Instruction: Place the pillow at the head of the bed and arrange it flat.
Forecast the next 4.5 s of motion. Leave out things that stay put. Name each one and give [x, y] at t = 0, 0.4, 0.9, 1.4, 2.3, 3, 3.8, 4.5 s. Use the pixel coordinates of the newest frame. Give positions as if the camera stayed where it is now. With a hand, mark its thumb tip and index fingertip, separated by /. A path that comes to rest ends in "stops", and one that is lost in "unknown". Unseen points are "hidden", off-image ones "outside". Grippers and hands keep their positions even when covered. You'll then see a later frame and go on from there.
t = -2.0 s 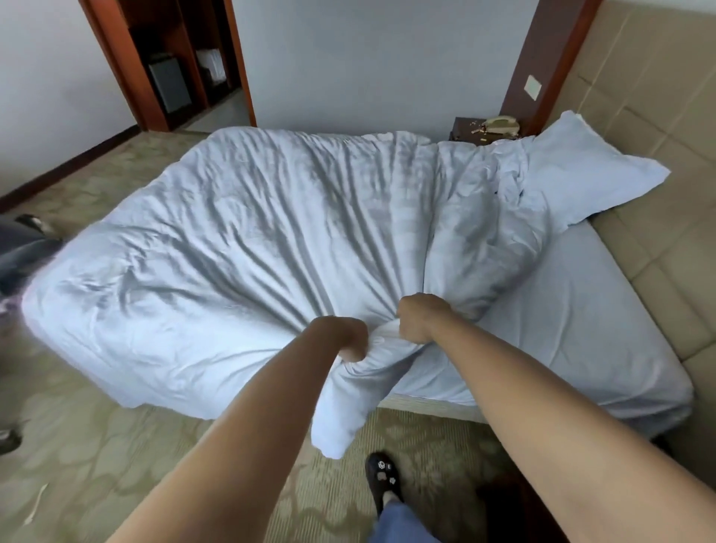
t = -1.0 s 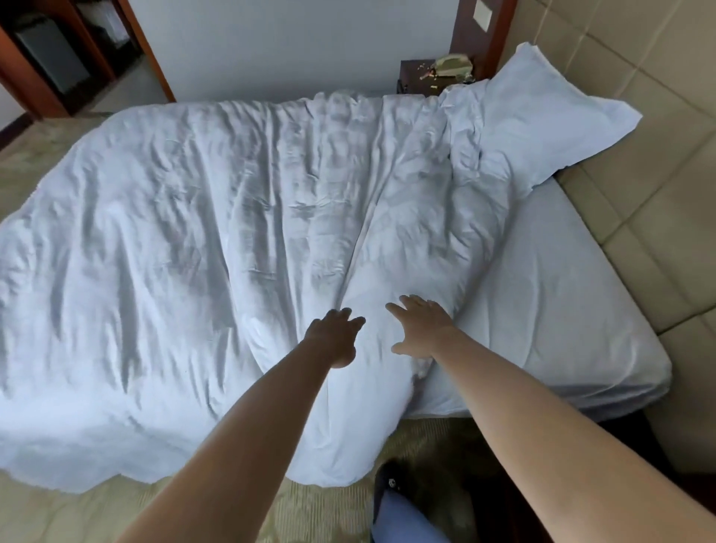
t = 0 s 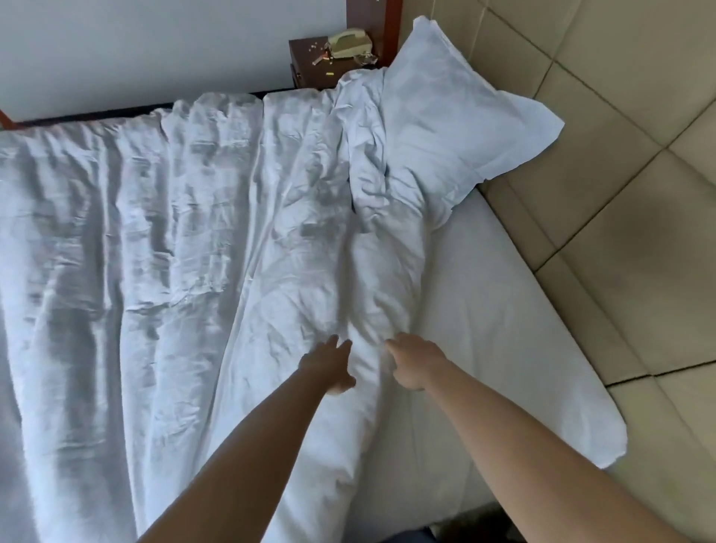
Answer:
white duvet: [190, 302] [247, 272] [216, 280] [174, 280] [194, 307] [205, 316] [246, 355] [232, 356]
left hand: [354, 378]/[348, 334] [390, 358]/[361, 314] [322, 317]/[321, 315] [265, 307]/[261, 284] [335, 339]/[304, 308] [434, 406]/[415, 365] [502, 523]/[512, 496] outside/[467, 451]
right hand: [399, 363]/[388, 342] [405, 332]/[390, 314] [389, 337]/[360, 293] [333, 249]/[335, 226] [356, 333]/[338, 321] [452, 356]/[440, 347] [592, 482]/[576, 463] [552, 464]/[563, 493]

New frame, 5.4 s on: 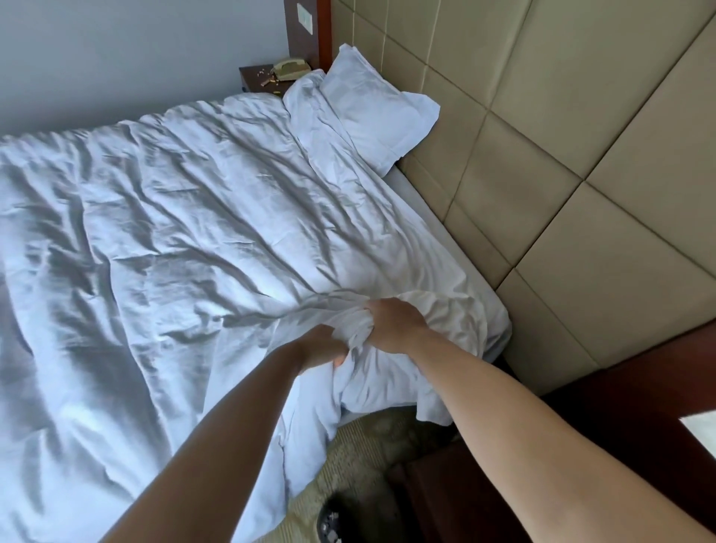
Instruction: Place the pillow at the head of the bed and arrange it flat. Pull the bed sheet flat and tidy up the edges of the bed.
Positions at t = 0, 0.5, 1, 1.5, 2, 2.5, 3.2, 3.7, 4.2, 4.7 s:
white duvet: [196, 286] [130, 378] [152, 431] [218, 352] [223, 279] [223, 279] [223, 279] [330, 224] [371, 182] [233, 275]
left hand: [339, 364]/[340, 353] [340, 420]/[328, 380] [459, 424]/[472, 445] [432, 363]/[432, 330] [399, 378]/[414, 359] [401, 315]/[416, 304] [413, 288]/[430, 276] [413, 293]/[419, 286] [454, 180]/[458, 178] [423, 285]/[434, 275]
right hand: [361, 334]/[362, 317] [377, 373]/[360, 349] [521, 335]/[515, 317] [515, 317]/[503, 286] [474, 378]/[463, 355] [454, 318]/[451, 305] [430, 299]/[465, 284] [424, 312]/[430, 313] [485, 213]/[489, 204] [461, 284]/[464, 273]

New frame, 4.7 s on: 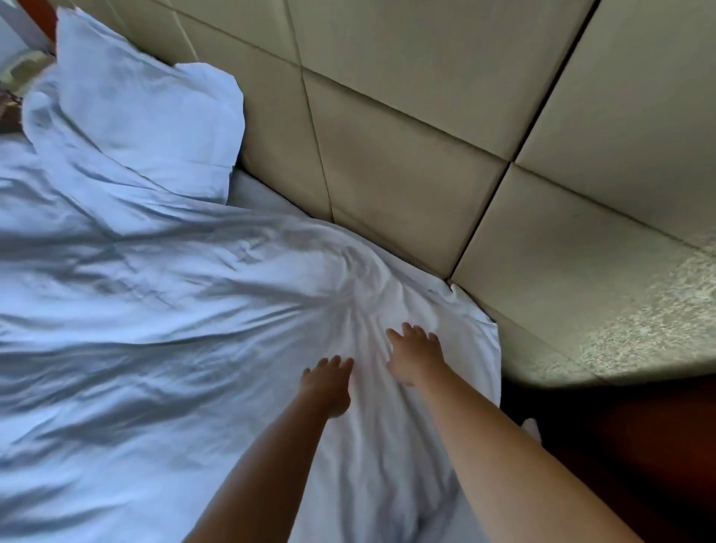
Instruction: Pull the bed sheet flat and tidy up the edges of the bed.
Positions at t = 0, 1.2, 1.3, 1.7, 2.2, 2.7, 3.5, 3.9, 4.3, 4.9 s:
left hand: [339, 386]/[350, 351] outside outside outside outside outside outside outside outside [385, 441]/[392, 388]
right hand: [391, 356]/[387, 327] outside outside outside outside outside outside outside outside/[283, 532] [430, 366]/[433, 339]

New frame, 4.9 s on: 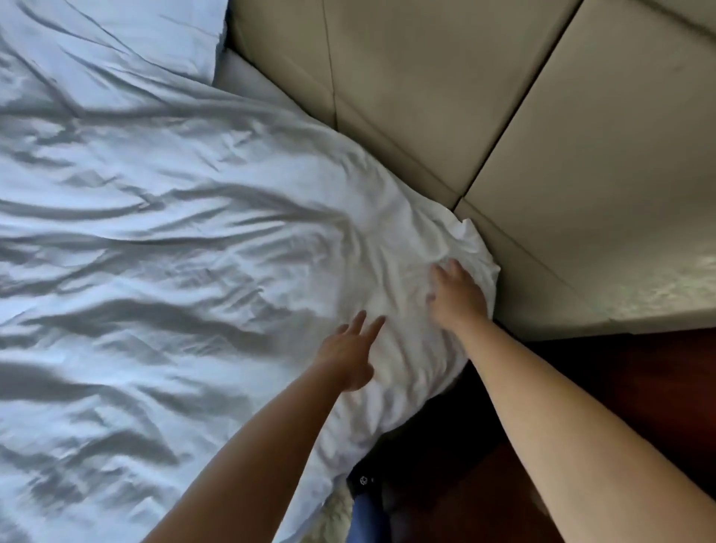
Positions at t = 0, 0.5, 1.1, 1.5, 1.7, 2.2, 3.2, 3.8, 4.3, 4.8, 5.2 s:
white duvet: [179, 280] [216, 271] outside outside outside outside outside outside outside outside outside
left hand: [364, 363]/[380, 311] [381, 364]/[373, 310] [240, 377]/[246, 369] [50, 417]/[68, 370] outside outside unknown
right hand: [425, 292]/[433, 265] [373, 311]/[388, 309] [268, 310]/[250, 306] [180, 490]/[228, 406] outside unknown

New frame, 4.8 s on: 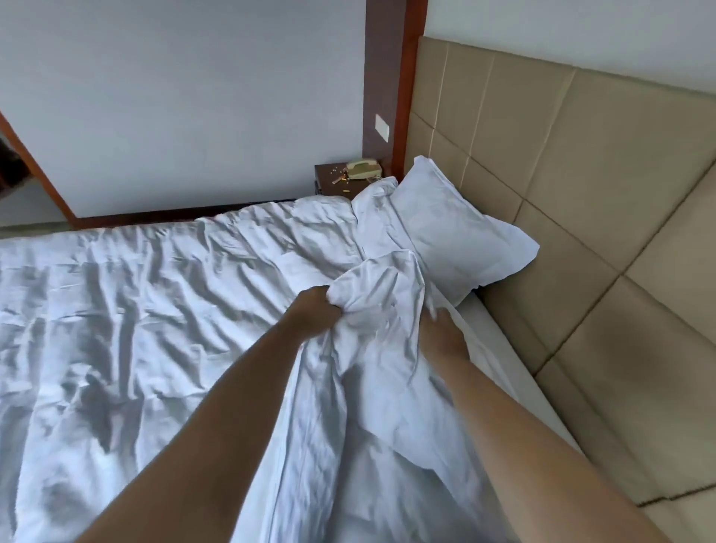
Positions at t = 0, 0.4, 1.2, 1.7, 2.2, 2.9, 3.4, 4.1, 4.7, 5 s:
white duvet: [201, 347] [264, 337] [302, 325] [313, 328] [308, 350] [356, 353] [244, 361] [244, 361] [136, 516] [121, 532]
left hand: [338, 310]/[338, 305] [360, 402]/[369, 371] [397, 337]/[407, 289] [393, 397]/[396, 373] [420, 407]/[408, 364] [456, 460]/[463, 411] [413, 466]/[421, 412] outside outside outside
right hand: [419, 304]/[424, 313] [389, 421]/[409, 379] [481, 335]/[483, 341] [410, 413]/[432, 380] [475, 372]/[475, 373] [509, 458]/[527, 422] [456, 458]/[472, 414] outside outside outside

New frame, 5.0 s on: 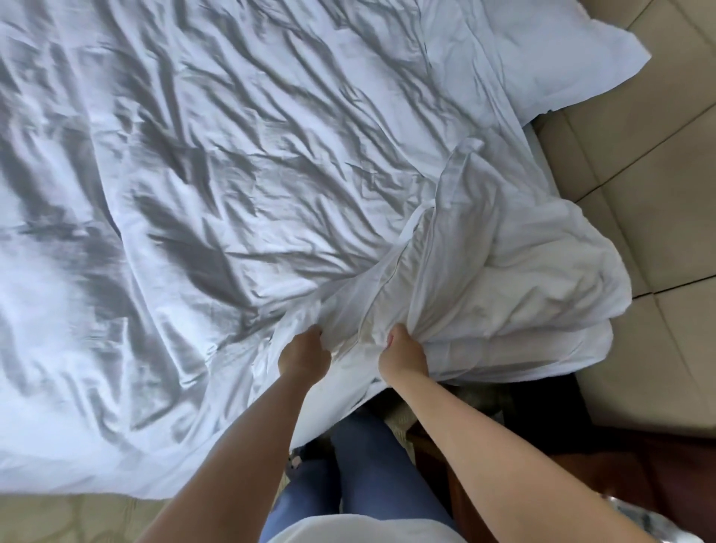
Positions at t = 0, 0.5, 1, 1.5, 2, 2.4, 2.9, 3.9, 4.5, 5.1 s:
white duvet: [241, 218] [223, 211] [240, 226] [214, 145] [248, 101] [255, 110] [174, 171] [120, 192] [125, 214] [131, 218]
left hand: [319, 350]/[319, 336] [340, 392]/[313, 339] [329, 350]/[331, 337] [249, 193]/[259, 185] [291, 163]/[285, 125] [266, 180]/[261, 163] [206, 294]/[204, 261] [184, 339]/[162, 324] [184, 353]/[182, 352] [172, 356]/[155, 348]
right hand: [395, 346]/[387, 341] [346, 327]/[334, 318] [358, 329]/[332, 308] [311, 172]/[303, 162] [337, 149]/[326, 114] [323, 167]/[310, 138] [289, 249]/[263, 208] [254, 316]/[253, 328] [255, 324]/[269, 325] [245, 354]/[240, 367]

